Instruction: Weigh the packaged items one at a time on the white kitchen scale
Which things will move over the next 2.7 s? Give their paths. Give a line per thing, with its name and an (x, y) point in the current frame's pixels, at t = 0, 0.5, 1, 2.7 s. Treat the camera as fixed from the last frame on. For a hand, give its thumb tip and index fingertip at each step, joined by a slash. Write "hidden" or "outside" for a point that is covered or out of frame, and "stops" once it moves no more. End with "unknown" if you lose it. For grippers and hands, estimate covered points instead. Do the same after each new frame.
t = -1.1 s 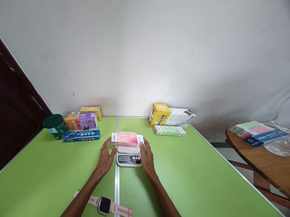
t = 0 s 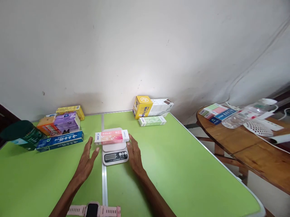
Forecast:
pink and white toothpaste box: (112, 137) (124, 131) (154, 116) (147, 119)
blue toothpaste box: (60, 141) (60, 141) (60, 141) (58, 150)
left hand: (97, 147)/(91, 137) (114, 140)/(106, 131) (153, 123)/(142, 114) (47, 152)/(40, 155)
right hand: (129, 143)/(128, 134) (141, 136)/(140, 128) (171, 115)/(167, 114) (70, 145)/(84, 135)

